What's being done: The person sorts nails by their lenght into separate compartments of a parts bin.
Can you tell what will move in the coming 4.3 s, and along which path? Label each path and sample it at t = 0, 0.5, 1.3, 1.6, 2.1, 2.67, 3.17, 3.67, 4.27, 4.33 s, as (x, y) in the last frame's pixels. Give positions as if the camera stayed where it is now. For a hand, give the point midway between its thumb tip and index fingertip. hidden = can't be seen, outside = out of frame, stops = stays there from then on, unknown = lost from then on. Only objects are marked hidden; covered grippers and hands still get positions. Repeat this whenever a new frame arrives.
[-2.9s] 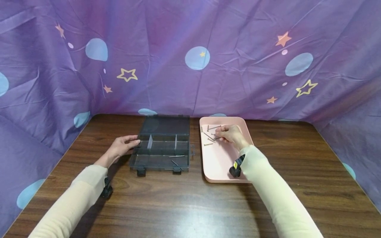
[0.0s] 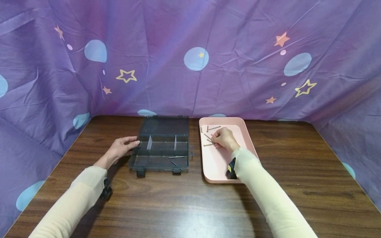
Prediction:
long silver nail: (208, 138) (209, 138) (210, 138) (211, 136) (212, 134) (214, 128) (200, 127) (181, 138) (175, 151) (176, 157)
right hand: (218, 141) (219, 141) (218, 140) (218, 139) (219, 138) (221, 134) (207, 134) (191, 144) (186, 154) (186, 154)

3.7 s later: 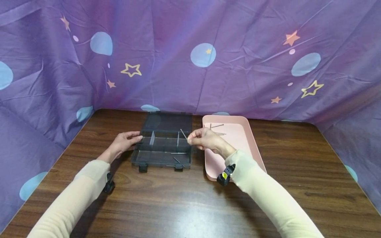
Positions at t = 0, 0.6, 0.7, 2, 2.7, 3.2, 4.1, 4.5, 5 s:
long silver nail: (184, 135) (178, 148) (179, 154) (175, 160) stops
right hand: (194, 142) (189, 151) (189, 152) (223, 123) (232, 127) (231, 131) (229, 134) stops

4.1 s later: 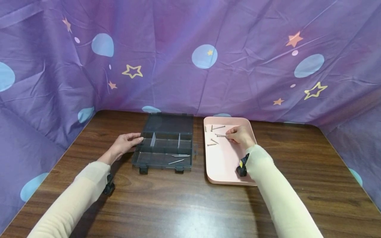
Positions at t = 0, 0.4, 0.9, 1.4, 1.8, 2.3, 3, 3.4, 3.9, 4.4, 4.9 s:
long silver nail: (221, 135) (221, 135) (222, 134) (223, 132) (223, 131) (225, 129) (219, 124) (207, 122) (187, 135) (179, 148) (176, 153)
right hand: (231, 136) (231, 136) (232, 137) (232, 136) (232, 134) (234, 133) (227, 129) (217, 127) (199, 139) (191, 149) (188, 153)

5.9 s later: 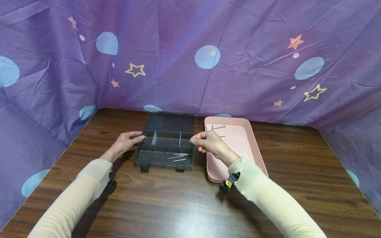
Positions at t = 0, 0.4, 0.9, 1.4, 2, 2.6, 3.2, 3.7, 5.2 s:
right hand: (197, 141) (211, 130) (225, 124) (233, 121) (234, 125) (231, 127) (230, 127) (228, 128) (231, 131)

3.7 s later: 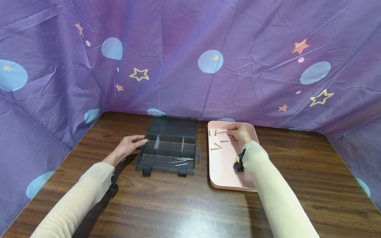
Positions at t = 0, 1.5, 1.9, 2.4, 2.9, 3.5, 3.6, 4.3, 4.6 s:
long silver nail: (223, 132) (222, 132) (224, 130) (225, 128) (226, 127) (216, 123) (214, 123) (197, 131) (191, 136)
right hand: (232, 132) (234, 135) (233, 135) (235, 134) (236, 131) (227, 129) (224, 129) (209, 135) (204, 140)

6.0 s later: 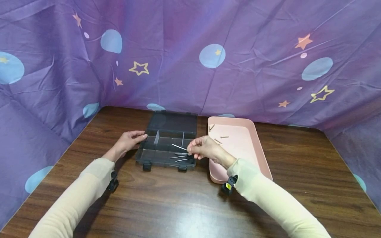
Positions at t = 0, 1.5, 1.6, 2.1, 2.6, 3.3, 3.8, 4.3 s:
long silver nail: (180, 147) (178, 160) stops
right hand: (193, 150) (221, 133) (223, 133) (226, 135) (225, 137) (224, 142) stops

